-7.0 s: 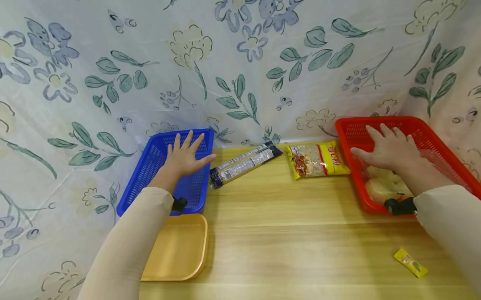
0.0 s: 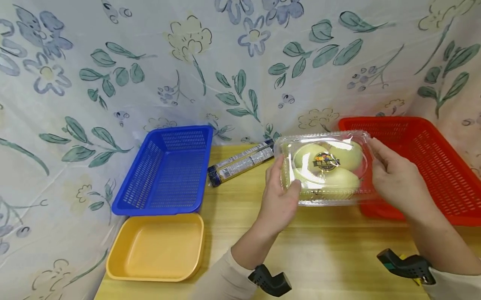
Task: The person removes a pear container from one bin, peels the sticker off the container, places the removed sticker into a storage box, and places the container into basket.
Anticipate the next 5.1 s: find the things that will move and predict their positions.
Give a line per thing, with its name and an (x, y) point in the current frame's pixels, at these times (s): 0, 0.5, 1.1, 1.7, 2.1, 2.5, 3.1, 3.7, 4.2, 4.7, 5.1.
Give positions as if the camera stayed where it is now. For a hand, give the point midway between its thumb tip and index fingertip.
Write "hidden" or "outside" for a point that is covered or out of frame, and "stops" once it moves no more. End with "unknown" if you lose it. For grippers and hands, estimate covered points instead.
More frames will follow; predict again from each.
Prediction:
clear plastic container of pears: (327, 168) (293, 183) (278, 200) (278, 205) stops
black and gold sticker: (325, 162) (292, 176) (275, 193) (272, 198) stops
left hand: (296, 166) (263, 182) (249, 194) (247, 194) (249, 196) (249, 195) (252, 194) (267, 197) (282, 194) (287, 197) (287, 197)
right hand: (374, 146) (338, 162) (317, 183) (307, 177) (304, 176) (301, 178) stops

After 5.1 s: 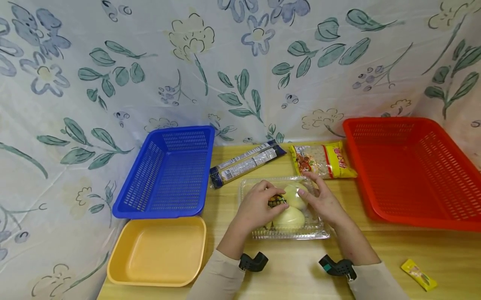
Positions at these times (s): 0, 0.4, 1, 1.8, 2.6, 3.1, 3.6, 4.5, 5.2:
left hand: (291, 200) (291, 200) (291, 203) (293, 205) (291, 205) (288, 203) (283, 198) (282, 194) (282, 194)

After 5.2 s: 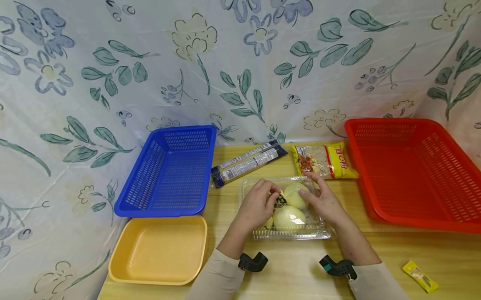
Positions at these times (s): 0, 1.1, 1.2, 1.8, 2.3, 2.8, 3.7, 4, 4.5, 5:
black and gold sticker: (279, 201) (277, 199) (276, 195) (270, 185) (268, 191) (253, 212) (198, 240) (192, 244) (189, 242) (188, 242)
left hand: (283, 194) (280, 191) (275, 187) (268, 181) (265, 187) (250, 209) (197, 234) (190, 239) (186, 240) (185, 239)

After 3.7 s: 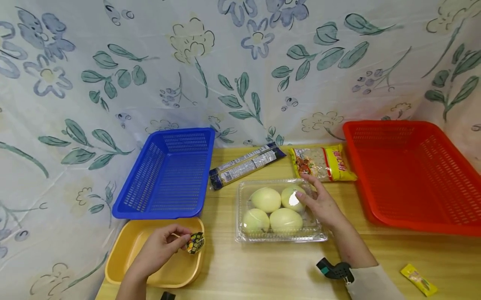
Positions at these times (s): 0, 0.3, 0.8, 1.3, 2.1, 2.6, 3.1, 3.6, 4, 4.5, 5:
clear plastic container of pears: (280, 211) (280, 211) (280, 211) (280, 211) (280, 211) (280, 211) (280, 211) (280, 212) (279, 212) (276, 211) (266, 203)
black and gold sticker: (195, 242) (189, 246) (186, 244) stops
left hand: (194, 236) (187, 241) (184, 242) (182, 241) (244, 201) (246, 194) (245, 196) (246, 200) (245, 202) (242, 203) (229, 193)
right hand: (303, 182) (303, 182) (303, 182) (303, 182) (303, 183) (304, 183) (308, 183) (314, 193) unknown

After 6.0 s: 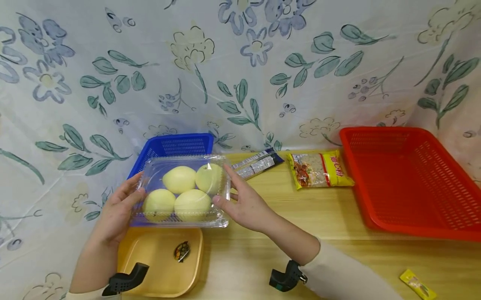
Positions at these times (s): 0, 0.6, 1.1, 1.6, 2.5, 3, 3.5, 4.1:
clear plastic container of pears: (183, 191) (160, 190) (160, 190) (161, 189) (166, 193) stops
left hand: (146, 181) (127, 179) (130, 181) (129, 182) (134, 180) stops
right hand: (221, 180) (194, 181) (191, 182) (192, 181) (193, 185) stops

